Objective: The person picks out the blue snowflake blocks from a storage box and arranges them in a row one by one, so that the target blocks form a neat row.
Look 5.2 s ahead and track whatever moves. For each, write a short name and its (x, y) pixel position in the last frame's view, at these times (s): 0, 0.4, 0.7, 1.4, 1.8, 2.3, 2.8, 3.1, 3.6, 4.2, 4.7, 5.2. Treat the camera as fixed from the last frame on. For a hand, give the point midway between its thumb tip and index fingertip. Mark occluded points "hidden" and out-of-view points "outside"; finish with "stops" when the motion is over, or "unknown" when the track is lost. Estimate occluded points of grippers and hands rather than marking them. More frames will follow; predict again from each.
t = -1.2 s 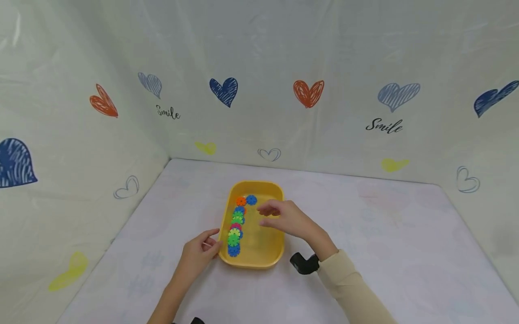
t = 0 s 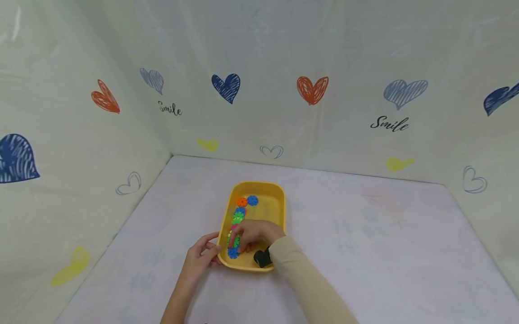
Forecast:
blue snowflake block: (234, 249) (234, 249) (236, 245) (238, 242) (238, 232) (264, 213) (293, 213) (301, 218) (300, 222) (298, 225) stops
right hand: (230, 253) (230, 249) (232, 248) (235, 245) (236, 231) (267, 214) (297, 216) (305, 221) (305, 226) (303, 228) (302, 228) (293, 216)

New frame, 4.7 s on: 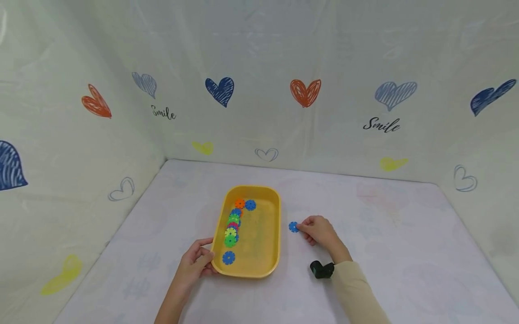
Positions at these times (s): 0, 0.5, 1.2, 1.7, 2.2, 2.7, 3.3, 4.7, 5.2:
blue snowflake block: (229, 257) (229, 257) (229, 257) (229, 257) (229, 257) (229, 257) (229, 249) (258, 218) (285, 217)
right hand: (298, 230) (289, 218) (238, 229) (225, 252) (224, 259) (222, 259) (227, 250) (261, 223) (288, 221)

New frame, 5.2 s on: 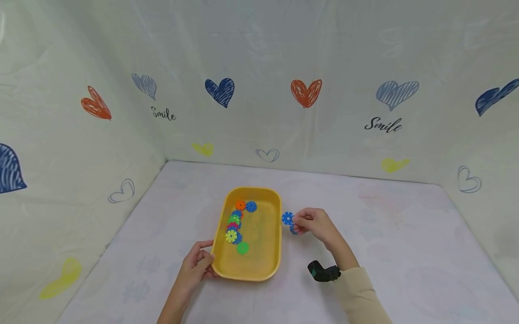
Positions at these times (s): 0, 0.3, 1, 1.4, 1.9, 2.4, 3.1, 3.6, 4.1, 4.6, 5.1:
blue snowflake block: (288, 219) (301, 220) (308, 227) stops
right hand: (291, 222) (305, 224) (312, 231) (314, 235) (312, 236) (312, 236) (313, 232) (298, 214) (265, 214) (244, 224) (235, 238)

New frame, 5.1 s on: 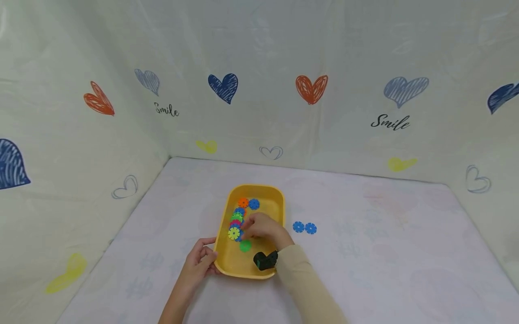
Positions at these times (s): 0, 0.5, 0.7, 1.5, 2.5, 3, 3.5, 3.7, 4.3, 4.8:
blue snowflake block: (234, 229) (234, 229) (234, 229) (234, 229) (235, 242) (235, 238) (242, 227) (249, 220) (283, 214) (306, 218)
right hand: (238, 236) (236, 238) (235, 240) (236, 244) (232, 244) (235, 239) (243, 227) (251, 221) (286, 216) (310, 220)

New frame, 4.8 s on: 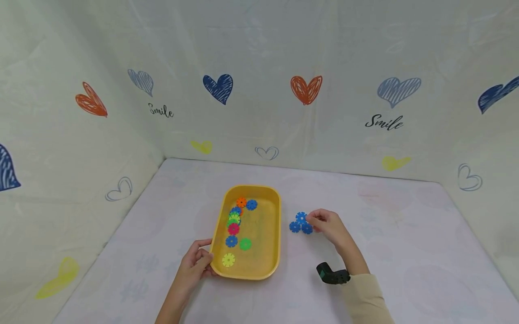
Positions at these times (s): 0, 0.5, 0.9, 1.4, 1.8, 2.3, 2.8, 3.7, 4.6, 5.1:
blue snowflake block: (302, 218) (316, 224) (320, 227) stops
right hand: (306, 220) (321, 226) (325, 229) (325, 232) (325, 233) (324, 235) (325, 234) (321, 221) (267, 215) (241, 222)

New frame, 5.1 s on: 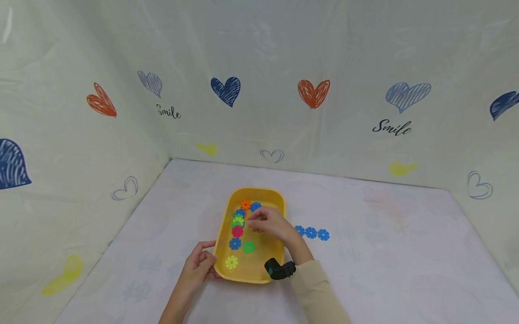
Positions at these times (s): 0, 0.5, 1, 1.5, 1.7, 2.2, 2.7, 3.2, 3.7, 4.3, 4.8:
blue snowflake block: (235, 244) (235, 244) (235, 244) (236, 243) (236, 243) (236, 243) (237, 243) (240, 241) (248, 236) (273, 220) (303, 223)
right hand: (245, 224) (231, 238) (231, 242) (231, 244) (230, 245) (231, 246) (233, 245) (237, 242) (245, 236) (274, 223) (306, 224)

